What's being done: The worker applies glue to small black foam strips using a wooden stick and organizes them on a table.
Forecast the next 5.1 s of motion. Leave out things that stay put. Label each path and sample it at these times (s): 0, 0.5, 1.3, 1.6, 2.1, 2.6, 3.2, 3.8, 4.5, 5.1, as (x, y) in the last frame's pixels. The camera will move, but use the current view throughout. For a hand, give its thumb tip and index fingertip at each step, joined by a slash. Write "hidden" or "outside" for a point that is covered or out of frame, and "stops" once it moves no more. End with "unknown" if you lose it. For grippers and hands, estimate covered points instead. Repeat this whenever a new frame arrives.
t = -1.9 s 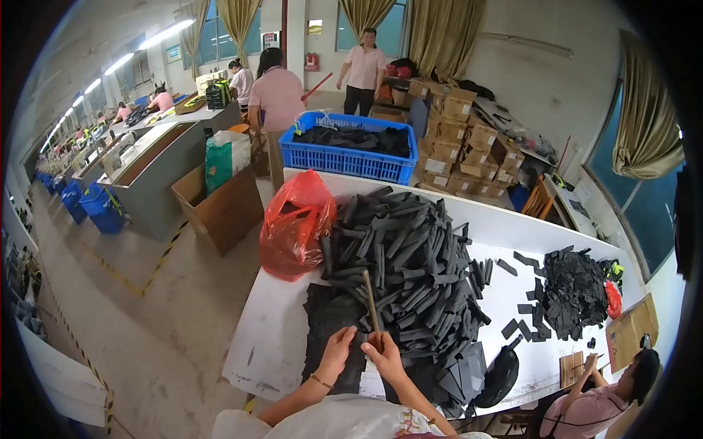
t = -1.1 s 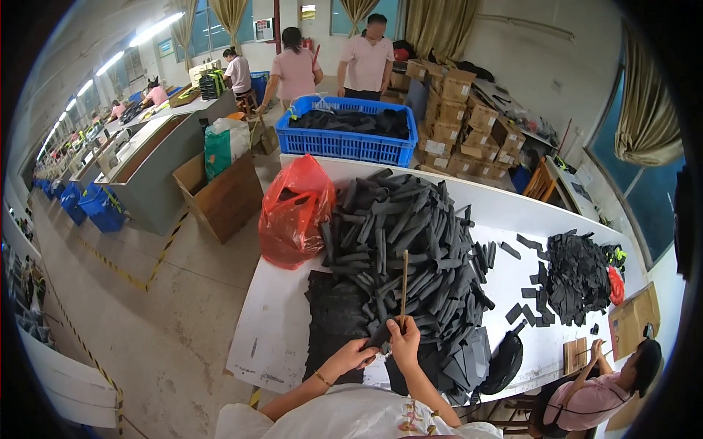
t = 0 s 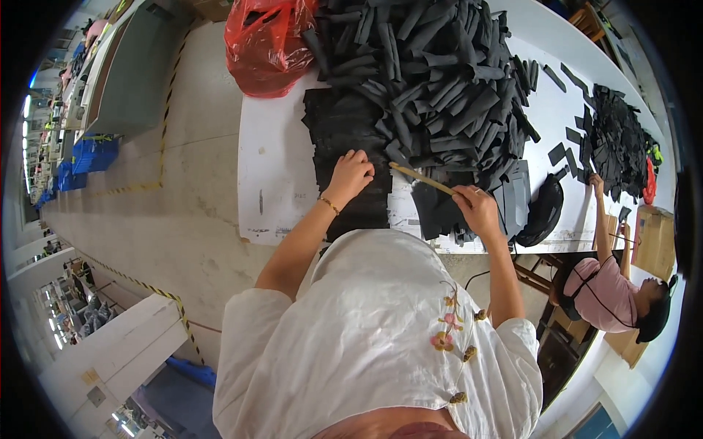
flat wooden stick: (426, 181) (411, 184) (389, 209) (401, 115) (544, 60) (426, 143) (401, 164) (408, 169) (410, 167) (393, 180)
black foam strip: (371, 167) (386, 176) (339, 171) (377, 160) hidden hidden hidden hidden hidden hidden
black foam strip: hidden hidden hidden hidden hidden (369, 144) (354, 150) (347, 149) (359, 162) (374, 170)
left hand: (370, 179)/(370, 174) (383, 180)/(385, 175) (293, 120)/(307, 121) (337, 125)/(348, 126) (418, 198)/(414, 211) (374, 148)/(373, 144) (361, 151)/(360, 144) (352, 151)/(351, 144) (354, 170)/(355, 158) (378, 167)/(370, 141)
right hand: (458, 196)/(458, 190) (432, 194)/(430, 182) (421, 238)/(425, 233) (392, 163)/(397, 160) (503, 85)/(491, 96) (457, 169)/(459, 166) (438, 177)/(439, 171) (448, 185)/(448, 179) (448, 182)/(449, 176) (394, 193)/(393, 179)

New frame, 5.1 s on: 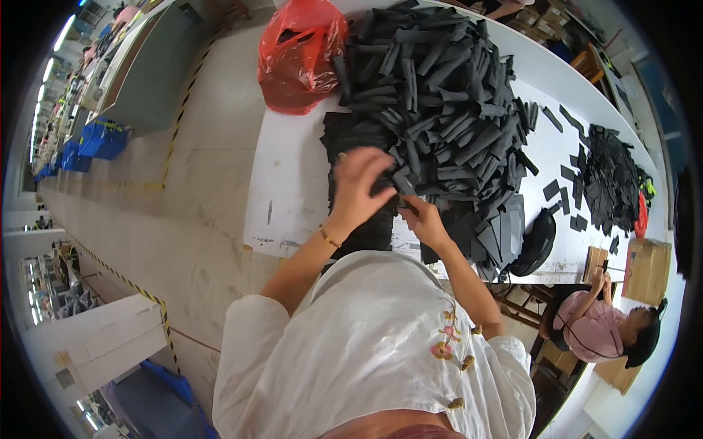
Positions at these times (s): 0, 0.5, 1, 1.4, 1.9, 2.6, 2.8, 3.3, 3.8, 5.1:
flat wooden stick: (400, 202) (380, 215) (380, 155) (493, 115) (440, 143) (405, 189) (373, 177) (391, 216) (406, 184) (430, 143)
black foam strip: (384, 190) (341, 183) (376, 187) hidden hidden hidden hidden hidden hidden hidden
black foam strip: hidden hidden hidden hidden (374, 175) (399, 189) (372, 176) (361, 184) (386, 195) hidden
left hand: (390, 186)/(385, 160) (322, 152)/(329, 156) (353, 159)/(358, 162) (414, 207)/(410, 217) (378, 178)/(376, 176) (390, 189)/(390, 181) (352, 159)/(351, 147) (351, 152)/(360, 156) (352, 154)/(363, 157) (376, 233)/(374, 222)
right hand: (400, 214)/(400, 201) (398, 235)/(399, 232) (387, 193)/(392, 189) (475, 133)/(473, 140) (479, 169)/(479, 162) (418, 196)/(410, 184) (400, 207)/(393, 193) (411, 241)/(414, 240) (396, 205)/(403, 201) (452, 178)/(457, 170)

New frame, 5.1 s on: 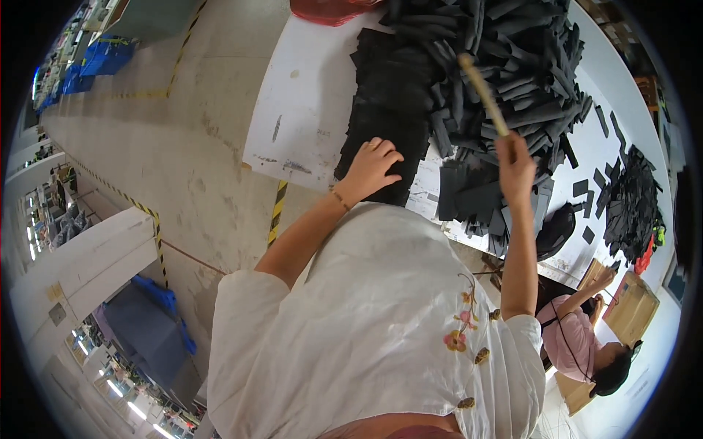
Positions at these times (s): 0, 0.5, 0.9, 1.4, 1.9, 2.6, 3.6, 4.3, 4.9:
flat wooden stick: (484, 95) (481, 134) (446, 104) (456, 108) (470, 107) (462, 151) (422, 163) (413, 149) (406, 164)
black foam strip: hidden hidden (406, 145) (417, 137) (424, 119) (434, 131) (402, 126) (401, 116) (331, 69)
left hand: (398, 174)/(398, 161) (404, 154)/(397, 145) (404, 170)/(403, 152) (411, 143)/(410, 130) (424, 118)/(423, 109) (426, 130)/(425, 121) (398, 83)/(407, 82) (403, 82)/(417, 84) (330, 40)/(342, 38)
right hand: (499, 141)/(506, 135) (453, 176)/(448, 179) (424, 144)/(421, 145) (434, 145)/(433, 146) (493, 160)/(493, 151) (485, 174)/(487, 163) (430, 192)/(433, 190) (417, 167)/(419, 168) (435, 208)/(435, 206)

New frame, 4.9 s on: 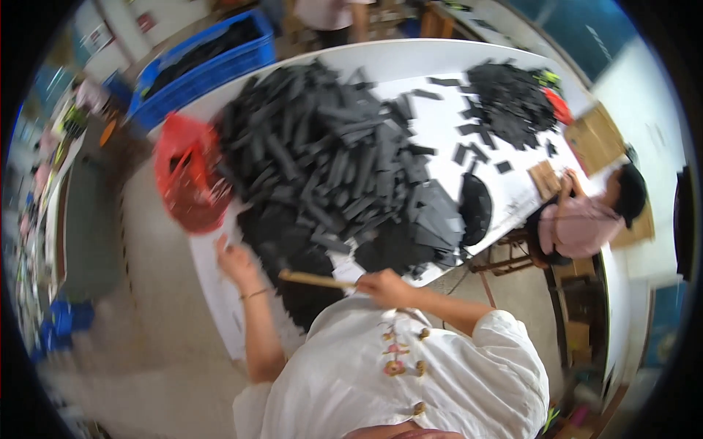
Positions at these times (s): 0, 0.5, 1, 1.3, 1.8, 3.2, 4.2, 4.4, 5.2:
flat wooden stick: (319, 281) (339, 251) (328, 222) (292, 211) (286, 211) (315, 195) (305, 205) (297, 210) (299, 213)
black foam strip: (234, 258) (303, 250) (292, 237) (296, 234) (303, 237) (303, 236) (301, 236) (297, 232) (305, 230)
left hand: (220, 240)/(225, 233) (256, 252)/(265, 253) (284, 228)/(296, 231) (282, 228)/(295, 222) (287, 229)/(295, 225) (278, 239)/(283, 239) (283, 232)/(285, 224) (279, 231)/(283, 224) (297, 235)/(297, 219)
right hand: (361, 289)/(361, 288) (376, 266)/(377, 263) (347, 257)/(353, 252) (309, 246)/(311, 243) (308, 239)/(313, 239) (325, 230)/(333, 227) (318, 238)/(321, 230) (314, 232)/(314, 225) (313, 241)/(324, 232)

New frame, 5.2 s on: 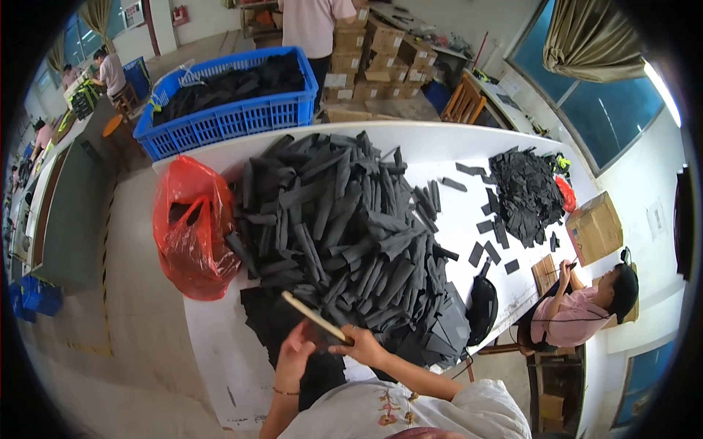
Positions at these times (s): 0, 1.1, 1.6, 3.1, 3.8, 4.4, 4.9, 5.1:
flat wooden stick: (316, 318) (307, 303) (376, 258) (438, 266) (415, 300) (363, 337) (560, 174) (576, 174)
black foam strip: (322, 337) (311, 331) (360, 271) hidden hidden hidden hidden hidden
left hand: (314, 343)/(314, 324) (297, 314)/(294, 315) (260, 312)/(261, 315) (268, 344)/(270, 349) (281, 360)/(281, 364) (282, 360)/(282, 364) (276, 359)/(277, 363) (275, 360)/(275, 364)
right hand: (330, 350)/(341, 340) (328, 336)/(329, 322) (382, 290)/(385, 287) (427, 295)/(429, 297) (407, 330)/(409, 330) (377, 368)/(383, 362) (551, 195)/(545, 196) (565, 188)/(560, 188)

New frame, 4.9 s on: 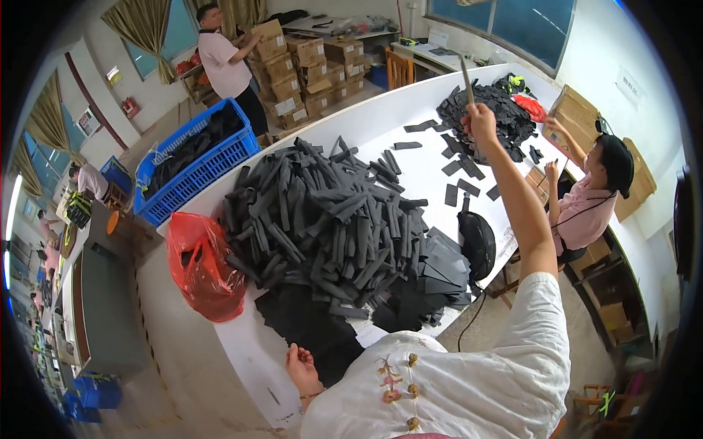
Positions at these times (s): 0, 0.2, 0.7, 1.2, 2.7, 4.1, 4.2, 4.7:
flat wooden stick: (467, 82) (485, 74) (455, 74) hidden (336, 363) (357, 339) (349, 342) (369, 323)
left hand: (292, 344)/(295, 348) (293, 345)/(294, 350) (293, 345)/(294, 349) (291, 348)/(294, 352) (289, 369)/(293, 371) (284, 348)/(287, 350) (284, 359)/(287, 361) (305, 384)/(291, 384)
right hand: (469, 104)/(465, 108) (482, 92)/(478, 95) (453, 95)/(451, 102) (468, 95)/(465, 98) (366, 352)/(367, 350) (376, 301)/(381, 296) (372, 319)/(375, 314) (387, 335)/(387, 337)

